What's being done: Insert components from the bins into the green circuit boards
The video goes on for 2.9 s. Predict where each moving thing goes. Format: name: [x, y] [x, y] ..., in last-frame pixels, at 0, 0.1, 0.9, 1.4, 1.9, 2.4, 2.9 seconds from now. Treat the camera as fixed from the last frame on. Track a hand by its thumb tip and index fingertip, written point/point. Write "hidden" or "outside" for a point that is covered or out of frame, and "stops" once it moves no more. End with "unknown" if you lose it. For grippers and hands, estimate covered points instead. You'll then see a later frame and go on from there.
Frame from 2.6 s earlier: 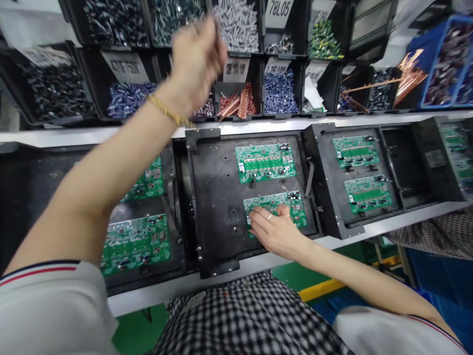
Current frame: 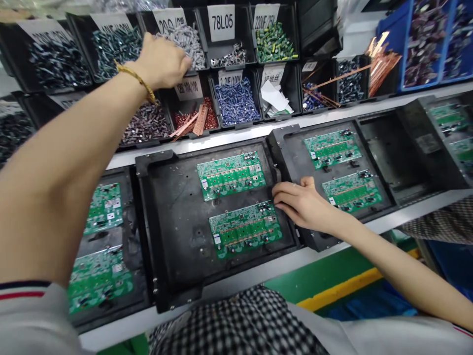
small gray resistors: hidden hidden [241, 149] [252, 187] [231, 178] [224, 174] hidden
left hand: [193, 60]/[185, 75] [195, 53]/[187, 64] [237, 146]/[245, 144] [249, 189]/[249, 185] [225, 170]/[228, 166] [224, 170]/[228, 172] [231, 186]/[236, 180]
right hand: [280, 202]/[278, 207] [279, 204]/[277, 209] [279, 205]/[278, 210] [255, 194]/[255, 189] [257, 156]/[258, 160] [256, 155]/[258, 160] [249, 167]/[253, 167]

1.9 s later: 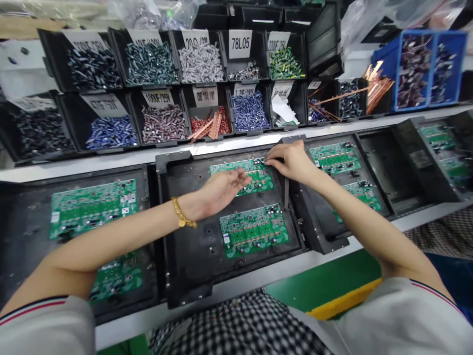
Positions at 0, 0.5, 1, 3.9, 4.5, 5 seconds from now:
black tray with two green circuit boards: [74, 247] [74, 247] [74, 247] [174, 233] [233, 217] [233, 217]
bunch of small brown capacitors: hidden hidden hidden [158, 105] [205, 187] [239, 195]
left hand: [239, 172]/[243, 167] [238, 171]/[243, 172] [245, 186]/[251, 180] [162, 97]/[160, 101] [208, 170]/[215, 169] [244, 179]/[252, 188]
right hand: [268, 160]/[267, 164] [266, 159]/[267, 164] [261, 169]/[264, 170] [243, 271]/[250, 274] [275, 218]/[281, 227] [261, 175]/[257, 177]

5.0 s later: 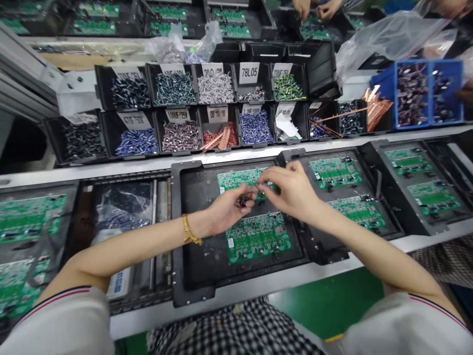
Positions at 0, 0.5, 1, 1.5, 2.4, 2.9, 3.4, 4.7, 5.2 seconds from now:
bunch of small brown capacitors: [243, 200] [246, 198] [244, 195] [248, 194] [248, 191] [254, 194] [258, 237] hidden hidden
left hand: [248, 186]/[255, 194] [253, 186]/[262, 189] [251, 183]/[257, 188] [251, 184]/[257, 187] [252, 185]/[258, 189] [256, 187]/[257, 194] [265, 230]/[268, 239] unknown
right hand: [264, 182]/[260, 184] [268, 168]/[262, 173] [267, 169]/[262, 173] [259, 181]/[257, 183] [261, 169]/[260, 171] [262, 190]/[260, 191] [279, 215]/[279, 221] [276, 218]/[275, 219] [275, 218]/[275, 218]

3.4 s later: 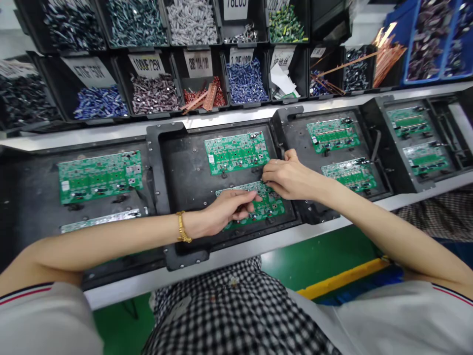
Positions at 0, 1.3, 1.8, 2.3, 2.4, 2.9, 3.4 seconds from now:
right hand: [272, 181]/[272, 187] [269, 184]/[268, 185] [269, 184]/[268, 184] [264, 186]/[265, 185] [263, 185]/[264, 182] [269, 158]/[265, 162] [274, 174]/[270, 181]

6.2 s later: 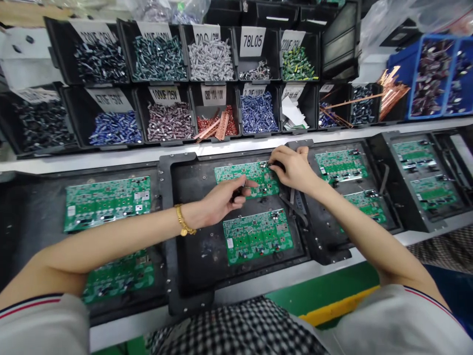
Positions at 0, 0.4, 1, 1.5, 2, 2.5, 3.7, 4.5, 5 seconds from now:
bunch of small black capacitors: [239, 192] [239, 196] [230, 206] [217, 217] [242, 224] [256, 227] hidden hidden hidden
left hand: [246, 178]/[256, 187] [244, 187]/[251, 192] [230, 197]/[235, 204] [220, 211]/[227, 212] [246, 215]/[248, 223] [263, 222]/[272, 223] unknown
right hand: [275, 166]/[271, 166] [276, 167]/[271, 167] [238, 196]/[236, 197] [223, 191]/[222, 191] [253, 217]/[252, 218] [287, 217]/[284, 217] [233, 249]/[235, 252] [232, 250]/[237, 252] [240, 232]/[245, 233]

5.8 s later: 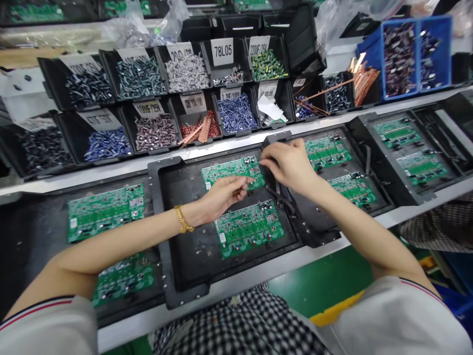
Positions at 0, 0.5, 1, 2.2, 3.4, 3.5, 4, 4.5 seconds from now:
bunch of small dark green capacitors: [242, 187] [243, 185] [247, 179] [235, 179] hidden hidden hidden hidden
left hand: [248, 179]/[254, 183] [248, 180]/[251, 179] [249, 175]/[249, 175] [240, 167]/[243, 177] unknown
right hand: [261, 161]/[260, 165] [261, 157]/[260, 162] [250, 171]/[250, 174] [255, 159]/[257, 163] [278, 205]/[276, 208] [279, 205]/[276, 209] [267, 193]/[264, 189] [287, 213]/[286, 215]

